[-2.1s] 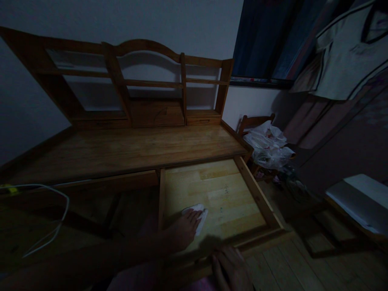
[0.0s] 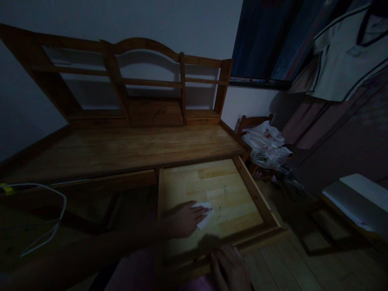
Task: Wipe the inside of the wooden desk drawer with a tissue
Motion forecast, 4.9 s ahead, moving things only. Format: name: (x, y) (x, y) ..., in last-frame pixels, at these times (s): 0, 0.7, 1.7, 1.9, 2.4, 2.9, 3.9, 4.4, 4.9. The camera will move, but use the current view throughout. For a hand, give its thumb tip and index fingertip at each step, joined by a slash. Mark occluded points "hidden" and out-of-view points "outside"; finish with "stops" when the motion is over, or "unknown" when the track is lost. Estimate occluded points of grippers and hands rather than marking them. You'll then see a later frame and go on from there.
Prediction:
white tissue: (204, 213) (193, 171) (231, 225) (229, 218) (206, 170) (236, 215) (221, 175) (216, 168) (244, 198)
left hand: (199, 227)/(208, 217) (189, 176)/(193, 168) (225, 244)/(237, 238) (223, 229)/(234, 222) (204, 179)/(209, 170) (233, 229)/(242, 219) (221, 184)/(223, 175) (218, 176)/(217, 167) (245, 211)/(249, 199)

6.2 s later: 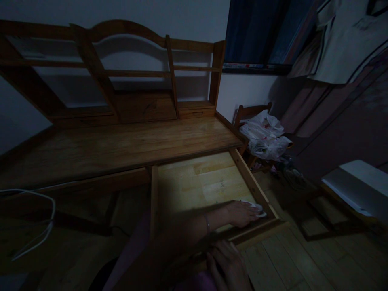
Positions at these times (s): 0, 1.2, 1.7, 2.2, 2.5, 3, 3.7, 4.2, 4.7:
white tissue: (255, 209) (216, 161) (208, 160) (224, 167) (235, 175) (234, 172) (222, 160) (217, 158) (227, 162)
left hand: (251, 221)/(261, 218) (216, 167)/(218, 160) (211, 164)/(210, 154) (229, 177)/(228, 166) (242, 187)/(240, 172) (238, 184)/(238, 171) (226, 169)/(224, 159) (222, 163)/(219, 152) (232, 172)/(230, 162)

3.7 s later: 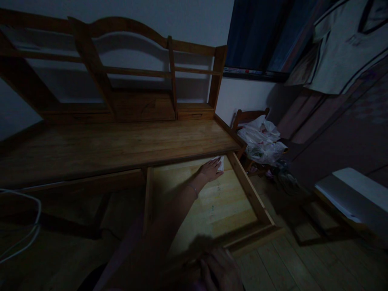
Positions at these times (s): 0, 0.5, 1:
left hand: (223, 173)/(221, 162) (219, 167)/(217, 156) (229, 176)/(228, 166)

